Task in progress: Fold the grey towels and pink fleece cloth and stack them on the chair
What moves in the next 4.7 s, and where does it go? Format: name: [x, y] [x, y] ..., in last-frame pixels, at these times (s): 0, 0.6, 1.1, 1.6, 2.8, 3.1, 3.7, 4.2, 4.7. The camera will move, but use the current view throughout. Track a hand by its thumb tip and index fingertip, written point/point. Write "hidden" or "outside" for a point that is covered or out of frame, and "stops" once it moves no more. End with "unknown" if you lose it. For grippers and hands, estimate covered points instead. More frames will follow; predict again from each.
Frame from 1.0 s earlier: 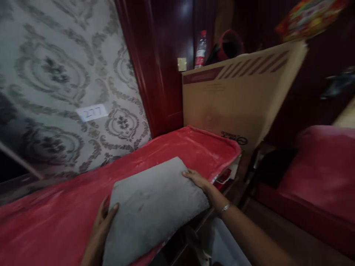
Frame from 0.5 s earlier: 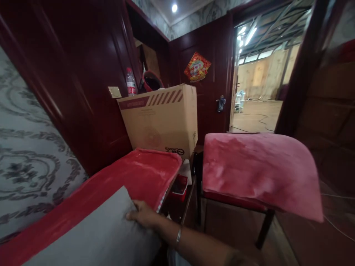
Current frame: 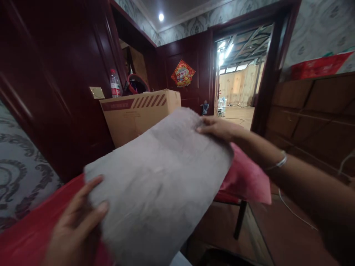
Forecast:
folded grey towel: [161, 185] [222, 147] [225, 152] [224, 160] [223, 157] [224, 158] [229, 158] [228, 160] [226, 157]
right hand: [194, 132]/[191, 128] [213, 108]/[216, 111] [210, 120]/[208, 121] [203, 128]/[207, 132] [218, 130]/[220, 133] [215, 131]/[215, 134] [219, 133]/[218, 134] stops

